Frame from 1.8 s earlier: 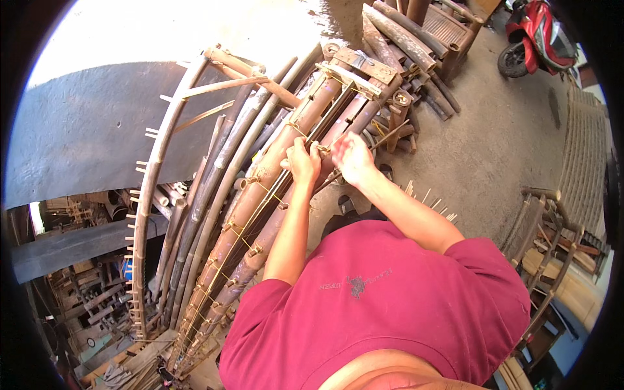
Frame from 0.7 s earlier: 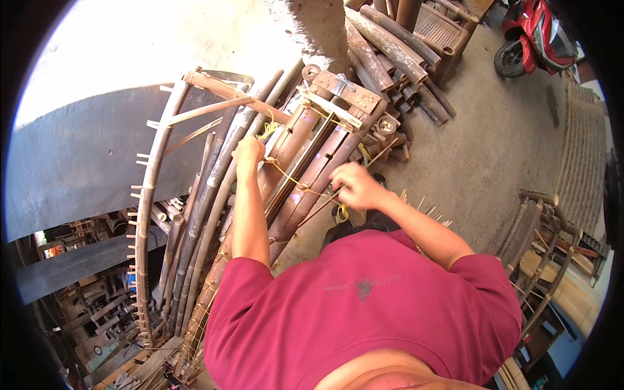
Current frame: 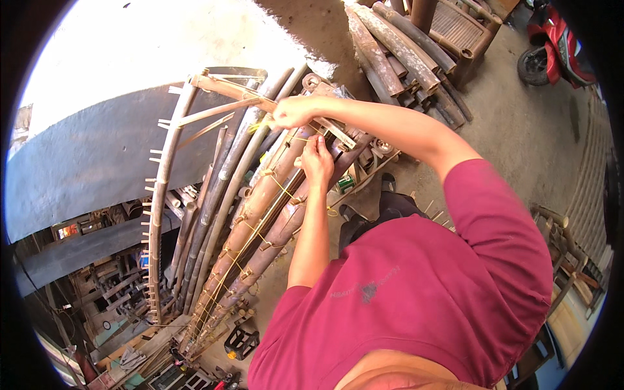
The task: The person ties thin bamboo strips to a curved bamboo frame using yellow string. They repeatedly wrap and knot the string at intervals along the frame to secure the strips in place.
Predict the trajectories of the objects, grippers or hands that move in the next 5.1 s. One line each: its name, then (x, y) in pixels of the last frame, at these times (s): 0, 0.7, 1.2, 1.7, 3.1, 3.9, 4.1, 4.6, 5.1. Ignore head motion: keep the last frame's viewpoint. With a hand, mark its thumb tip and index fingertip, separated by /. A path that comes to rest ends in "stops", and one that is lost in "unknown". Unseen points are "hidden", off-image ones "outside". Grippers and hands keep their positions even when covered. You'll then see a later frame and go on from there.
yellow string: (304, 138) (315, 139) (320, 137) (320, 137) (320, 137) hidden hidden hidden hidden
yellow string: (253, 230) (259, 229) (263, 229) (240, 253) (255, 233) stops
yellow string: hidden hidden (223, 287) (223, 287) (223, 287) (225, 287) (206, 304) (225, 293) (231, 274)
left hand: (321, 138)/(320, 138) (278, 115)/(276, 121) (265, 230)/(260, 227) (257, 231)/(259, 226) (239, 255)/(242, 250) (216, 268)/(218, 266) (231, 273)/(228, 267) (224, 276)/(227, 272) (208, 256)/(209, 250)
right hand: (272, 129)/(289, 128) (343, 194)/(349, 184) (284, 229)/(277, 230) (253, 259)/(263, 254) (232, 301)/(246, 297) (239, 301)/(238, 298) (202, 302)/(204, 297) (236, 309)/(247, 306) (237, 323)/(236, 317)

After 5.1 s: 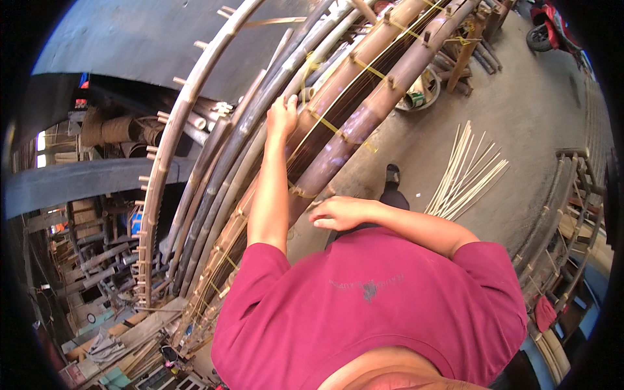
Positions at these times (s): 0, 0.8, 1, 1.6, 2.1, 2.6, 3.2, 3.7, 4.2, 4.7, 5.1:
yellow string: hidden (247, 220) (247, 220) (255, 220) (222, 252) (248, 223) stops
yellow string: hidden hidden hidden hidden (228, 257) (226, 259) (222, 261) (208, 282) (227, 258) (223, 267) (223, 267)
yellow string: hidden hidden hidden hidden hidden hidden (207, 292) (207, 292) (207, 289) (207, 286) (194, 302)
left hand: (289, 97)/(286, 98) (278, 169)/(282, 169) (268, 155)/(275, 156) (238, 200)/(238, 196) (250, 211)/(251, 205) (214, 179)/(220, 175) (234, 248)/(229, 243) (227, 244)/(230, 241) (213, 207)/(214, 204) (220, 267)/(214, 261) (212, 267)/(213, 261)
right hand: (319, 224)/(314, 217) (279, 216)/(299, 212) (300, 224)/(315, 224) (280, 241)/(277, 246) (215, 209)/(230, 209) (273, 262)/(287, 257) (234, 258)/(230, 264) (224, 292)/(238, 290) (265, 280)/(269, 276) (213, 291)/(211, 294) (175, 280)/(187, 281)

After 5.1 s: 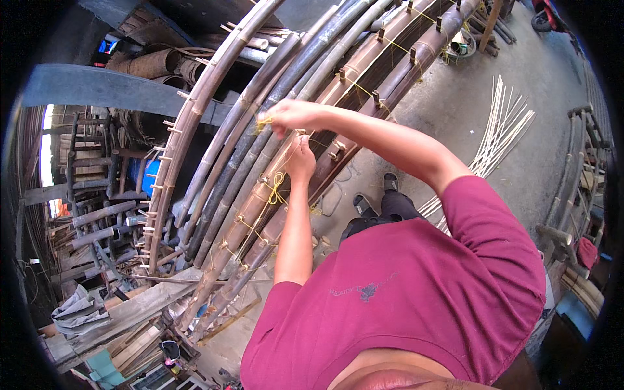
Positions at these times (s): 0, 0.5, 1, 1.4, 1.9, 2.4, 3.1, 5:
yellow string: (278, 175) (315, 147) (322, 142) (322, 142) (322, 142) (322, 142) (322, 142) hidden
yellow string: (276, 193) (279, 192) (281, 190) (251, 216) (281, 195) (279, 190) stops
yellow string: hidden hidden (248, 228) (248, 228) (248, 228) (248, 228) (232, 256) (255, 226)
yellow string: hidden hidden hidden hidden hidden hidden (223, 265) (236, 257)
left hand: (306, 137)/(304, 135) (276, 109)/(278, 109) (280, 190)/(276, 185) (279, 182)/(283, 181) (250, 164)/(258, 163) (240, 200)/(239, 197) (254, 226)/(256, 224) (209, 234)/(216, 231)
right hand: (262, 118)/(273, 135) (341, 199)/(353, 194) (310, 202)/(303, 210) (250, 171)/(266, 163) (312, 237)/(322, 235) (282, 264)/(281, 264) (232, 255)/(250, 253) (284, 280)/(290, 278)

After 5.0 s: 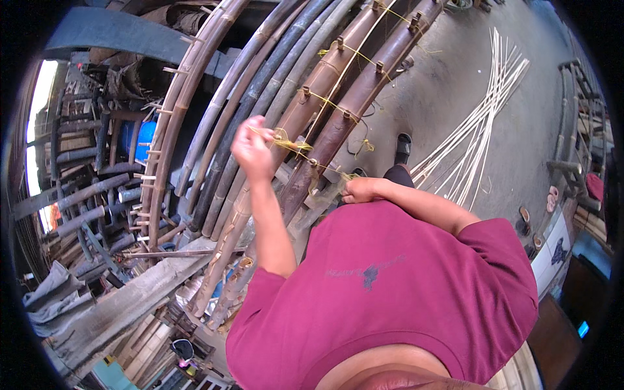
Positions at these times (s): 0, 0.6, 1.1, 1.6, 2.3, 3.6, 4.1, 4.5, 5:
thin bamboo strip: hidden hidden (488, 124) (492, 126) (530, 5) hidden outside outside outside
yellow string: (297, 151) (432, 140) hidden hidden hidden hidden hidden hidden hidden
left hand: (254, 123)/(264, 120) (416, 51)/(413, 47) (477, 138)/(472, 135) (478, 132)/(475, 130) (492, 45)/(490, 37) unknown
right hand: (345, 201)/(350, 200) (478, 121)/(476, 127) (478, 121)/(475, 124) (486, 130)/(488, 132) (519, 17)/(516, 14) outside unknown

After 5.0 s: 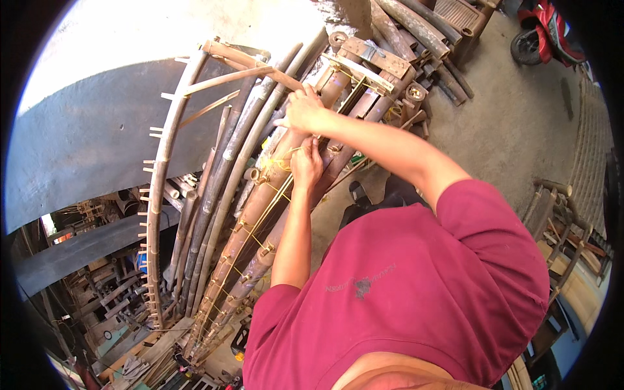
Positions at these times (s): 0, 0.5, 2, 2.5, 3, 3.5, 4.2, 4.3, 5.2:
thin bamboo strip: (275, 202) (261, 220) (261, 220) (261, 220) (250, 239) (237, 265) (229, 283) (230, 281) (216, 314)
yellow string: (291, 159) (315, 138) hidden (313, 133) stops
yellow string: (277, 190) (277, 190) (277, 190) (277, 190) (252, 202) (282, 196) (276, 197) stops
yellow string: (253, 236) (253, 236) (253, 236) (253, 236) (253, 236) (253, 236) (250, 245) (225, 263) (260, 236)
left hand: (314, 142)/(312, 141) (279, 115)/(285, 115) (298, 53)/(303, 54) (248, 162)/(241, 158) (282, 187)/(280, 180) (250, 169)/(257, 166) (260, 226)/(254, 222) (257, 225)/(255, 219) (216, 198)/(219, 196)
right hand: (277, 131)/(289, 124) (341, 194)/(358, 190) (388, 138)/(398, 139) (334, 211)/(331, 209) (235, 194)/(246, 185) (296, 239)/(308, 233) (233, 262)/(235, 256) (221, 256)/(229, 248) (286, 270)/(288, 265)

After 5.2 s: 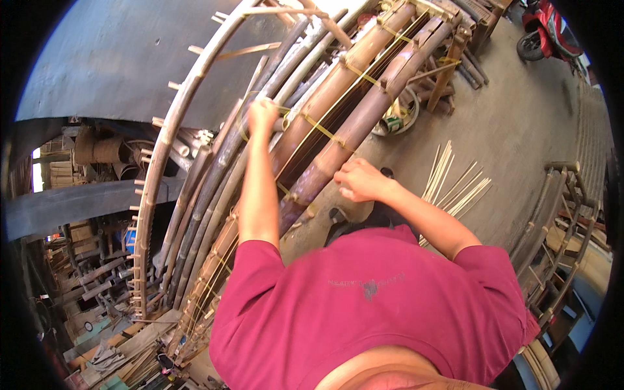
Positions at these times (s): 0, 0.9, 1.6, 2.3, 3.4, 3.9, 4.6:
thin bamboo strip: (226, 255) (229, 249) (221, 261) (215, 268) (233, 239) (212, 276) (222, 257)
yellow string: (283, 188) (242, 229) (279, 187) (267, 200) stops
yellow string: (242, 228) (242, 228) (225, 243) (211, 255) (249, 225) stops
yellow string: hidden hidden hidden (218, 277) (218, 277) (201, 268) (204, 295)
left hand: (263, 100)/(265, 102) (273, 177)/(269, 173) (244, 141)/(247, 138) (251, 216)/(248, 210) (210, 218)/(209, 212) (227, 247)/(229, 241) (203, 247)/(205, 241)
right hand: (344, 189)/(347, 183) (243, 211)/(252, 201) (299, 230)/(309, 226) (212, 241)/(222, 235) (254, 286)/(255, 286) (201, 245)/(212, 235) (231, 303)/(245, 303)

